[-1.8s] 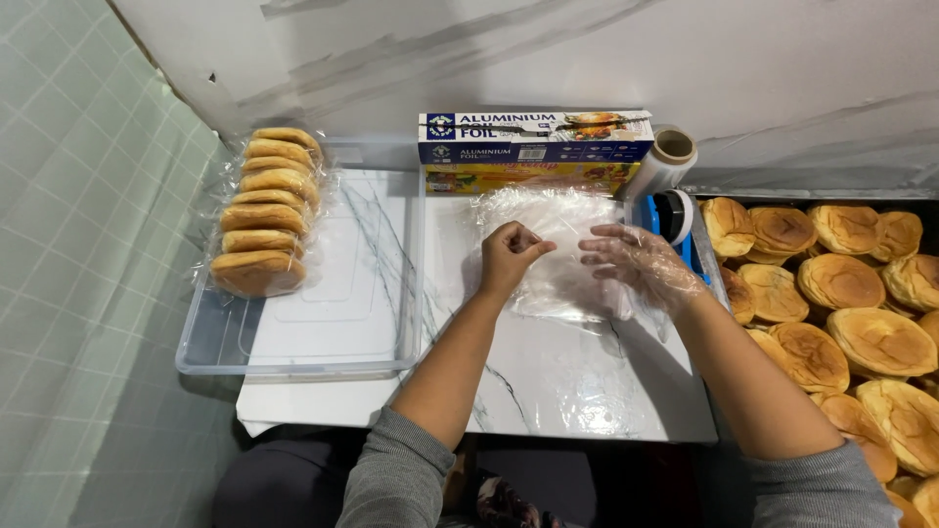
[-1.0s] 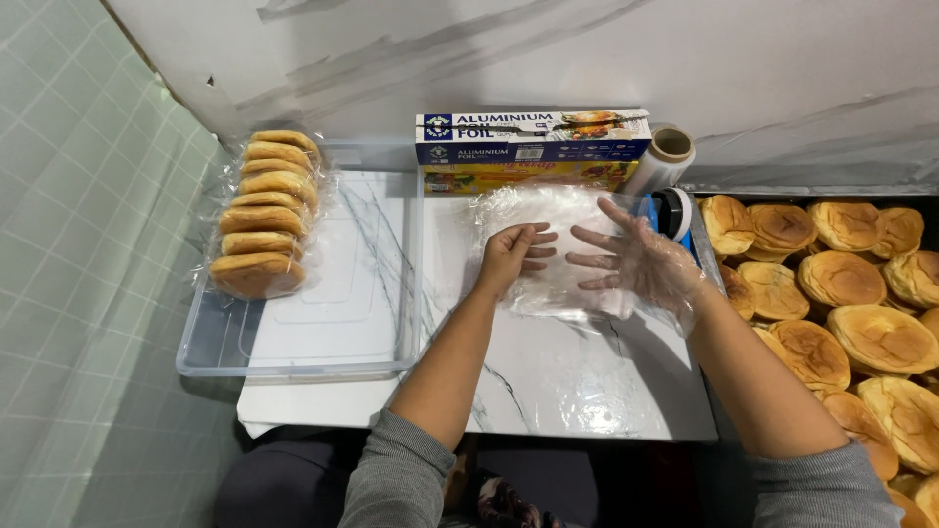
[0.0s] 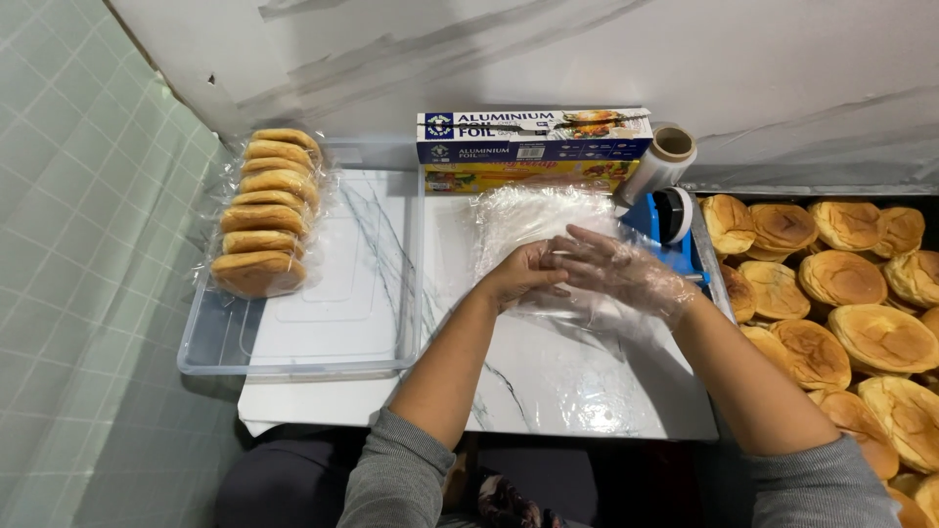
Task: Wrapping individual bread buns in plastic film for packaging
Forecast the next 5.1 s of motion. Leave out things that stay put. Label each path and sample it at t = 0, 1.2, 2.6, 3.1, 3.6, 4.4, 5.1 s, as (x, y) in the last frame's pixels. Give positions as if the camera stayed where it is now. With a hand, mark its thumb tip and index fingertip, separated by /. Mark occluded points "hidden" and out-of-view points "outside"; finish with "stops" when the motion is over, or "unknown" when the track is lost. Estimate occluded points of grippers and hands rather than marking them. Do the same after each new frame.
round golden bread bun: (882, 337) (882, 337) (876, 337) (797, 222) (608, 249) (571, 252) (549, 234)
clear plastic bag: (580, 282) (585, 285) (557, 246) (555, 247) (563, 251) (577, 263) (577, 247)
left hand: (569, 276)/(576, 247) (561, 245)/(576, 236) (504, 222)/(518, 207) (504, 221)/(519, 209) (511, 219)/(531, 216) (568, 267)/(560, 241) (553, 247)/(541, 231)
right hand: (595, 279)/(570, 228) (568, 280)/(551, 231) (853, 320)/outside (791, 233)/(825, 206) (612, 255)/(625, 228) (574, 262)/(577, 228) (635, 227)/(605, 233)

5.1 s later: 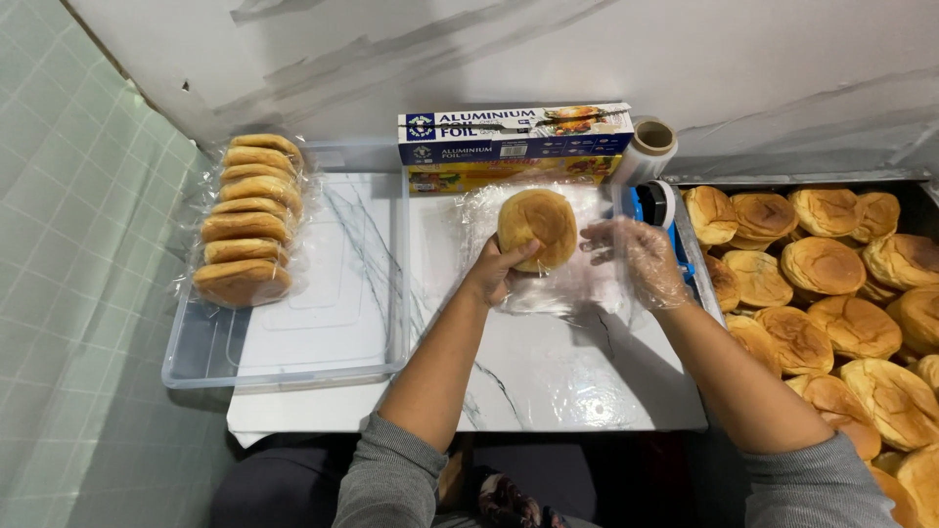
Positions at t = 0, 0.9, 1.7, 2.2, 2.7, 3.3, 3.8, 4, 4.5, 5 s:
round golden bread bun: (537, 230) (530, 222) (563, 267) (553, 231) (543, 244) (548, 259) stops
clear plastic bag: (565, 242) (563, 215) (565, 261) (559, 238) (554, 245) (558, 260) (556, 261) (555, 262) (554, 262) (546, 263)
left hand: (541, 242)/(529, 227) (536, 234)/(526, 221) (537, 226)/(543, 229) (525, 220)/(533, 219) (504, 219)/(510, 239) (549, 299)/(542, 252) (534, 259)/(525, 239) (531, 255)/(523, 237) stops
right hand: (621, 220)/(592, 227) (572, 236)/(560, 223) (600, 235)/(601, 230) (595, 236)/(592, 226) (596, 244)/(596, 233) (601, 254)/(600, 233) (600, 289)/(601, 251) (598, 296)/(596, 247) (618, 290)/(606, 264) (543, 299)/(535, 262)

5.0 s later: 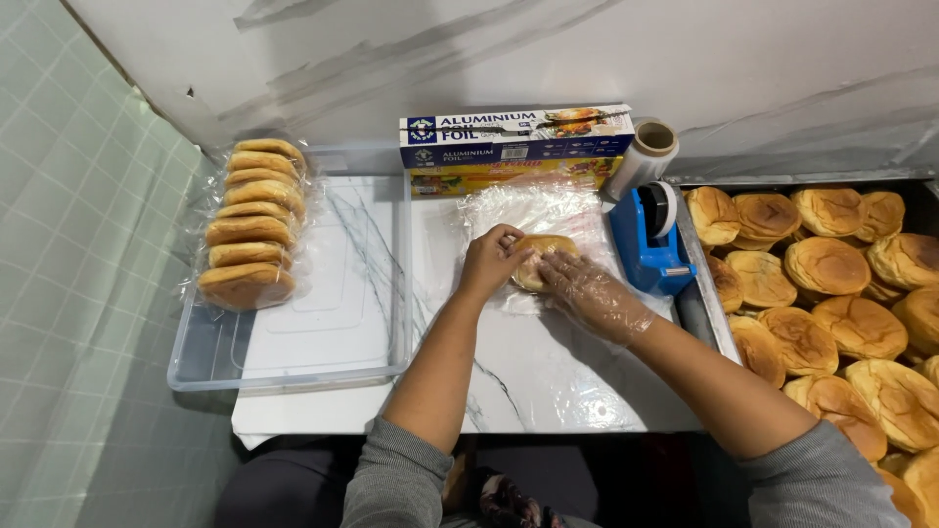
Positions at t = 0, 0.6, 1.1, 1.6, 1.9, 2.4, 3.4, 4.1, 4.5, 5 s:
round golden bread bun: (544, 261) (541, 257) (553, 240) (549, 244) (533, 241) (519, 228) (565, 287) (534, 240) (538, 244) (547, 254)
clear plastic bag: (547, 264) (544, 260) (555, 243) (549, 251) (535, 251) (524, 242) (562, 291) (540, 250) (541, 252) (550, 257)
left hand: (531, 252)/(523, 237) (505, 240)/(503, 230) (510, 250)/(510, 240) (552, 257)/(547, 234) (535, 243)/(533, 233) (517, 228)/(517, 221) (566, 294)/(573, 276) (534, 253)/(529, 234) (542, 250)/(533, 235) (550, 281)/(545, 234)
right hand: (544, 301)/(536, 263) (557, 288)/(549, 257) (571, 258)/(564, 239) (574, 244)/(561, 241) (556, 279)/(554, 263) (558, 271)/(561, 263) (580, 247)/(580, 249) (562, 268)/(559, 246) (546, 289)/(542, 268) (537, 295)/(533, 261)

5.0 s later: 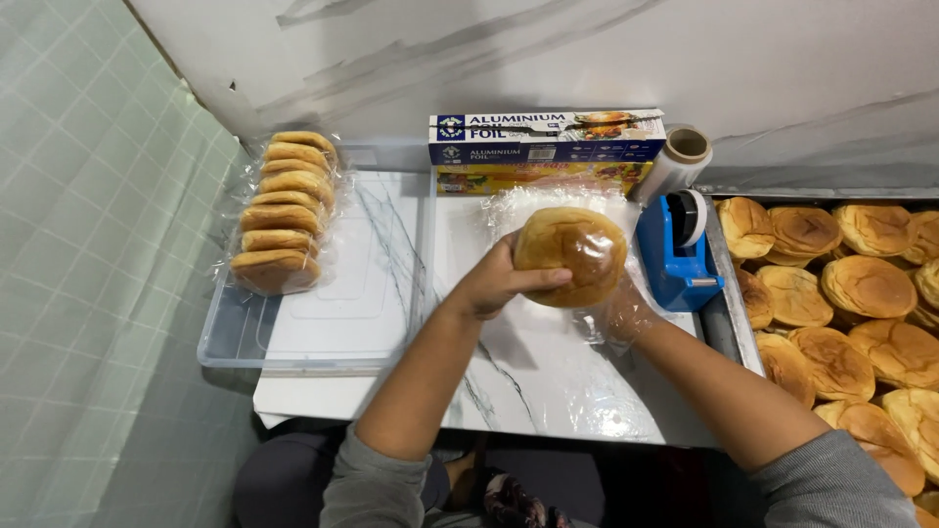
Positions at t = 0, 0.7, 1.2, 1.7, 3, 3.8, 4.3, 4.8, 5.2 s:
round golden bread bun: (571, 258) (285, 289) (272, 286) stops
clear plastic bag: (574, 261) (288, 290) (275, 288) (269, 286) stops
left hand: (572, 285)/(570, 238) (277, 318)/(290, 281) (254, 309)/(223, 238) (248, 310)/(210, 240) (550, 302)/(573, 289) (569, 279)/(573, 255) (568, 283)/(573, 252) (551, 251)/(539, 210) (541, 243)/(540, 216)
right hand: (558, 299)/(557, 265) (557, 306)/(558, 267) (557, 304)/(557, 266) (557, 306)/(559, 267) (564, 298)/(561, 269) (579, 274)/(576, 266) (593, 268)/(589, 263) (611, 245)/(606, 242) (582, 284)/(572, 273)

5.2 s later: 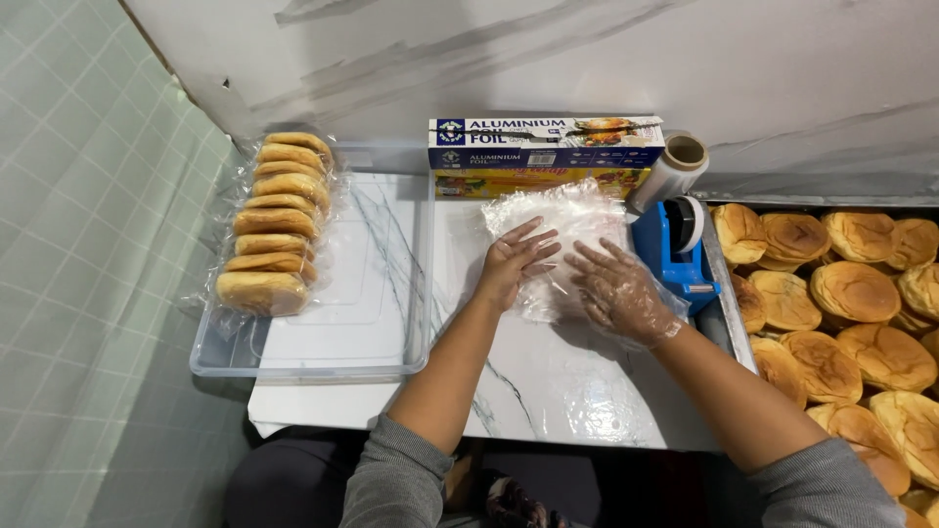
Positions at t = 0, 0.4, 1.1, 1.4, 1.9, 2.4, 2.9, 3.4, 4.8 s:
clear plastic bag: (560, 242) (571, 245) (571, 258) (570, 261) (577, 261) (578, 259) (591, 258) (586, 248) (598, 273)
left hand: (540, 246)/(538, 218) (563, 259)/(559, 234) (554, 250)/(542, 249) (556, 249)/(542, 240) (548, 248)/(539, 231) (554, 250)/(546, 236) (543, 236)/(548, 230) (541, 236)/(546, 227) (585, 281)/(569, 229)
right hand: (582, 287)/(572, 276) (601, 254)/(629, 221) (604, 253)/(607, 240) (609, 248)/(615, 249) (614, 248)/(592, 230) (630, 240)/(592, 225) (666, 236)/(608, 220) (655, 236)/(611, 218) (624, 250)/(584, 222)

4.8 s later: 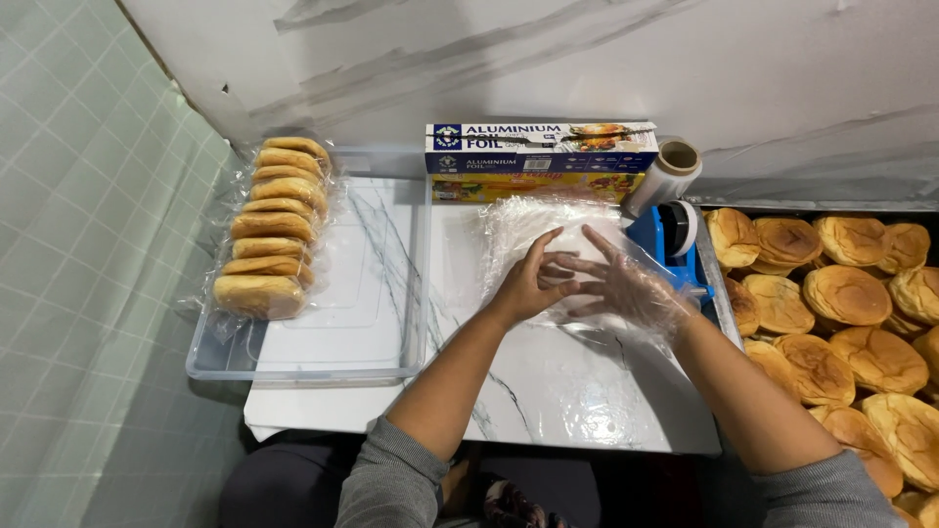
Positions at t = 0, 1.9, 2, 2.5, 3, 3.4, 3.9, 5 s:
round golden bread bun: (845, 296) (845, 296) (845, 296) (849, 296) (846, 212) (615, 251) (591, 263) (543, 244)
clear plastic bag: (594, 279) (563, 247) (563, 247) (563, 246) (566, 245) (566, 256) (585, 271) (575, 252)
left hand: (582, 287)/(566, 235) (508, 235)/(514, 218) (509, 236)/(515, 219) (511, 236)/(517, 219) (510, 234)/(518, 217) (505, 228)/(519, 222) (568, 285)/(558, 243) (554, 263)/(534, 238)
right hand: (620, 257)/(581, 228) (876, 326)/(919, 358) (869, 315)/(915, 336) (841, 294)/(909, 320) (850, 215)/(865, 207) (623, 259)/(634, 229) (603, 261)/(609, 240) (655, 233)/(613, 236)

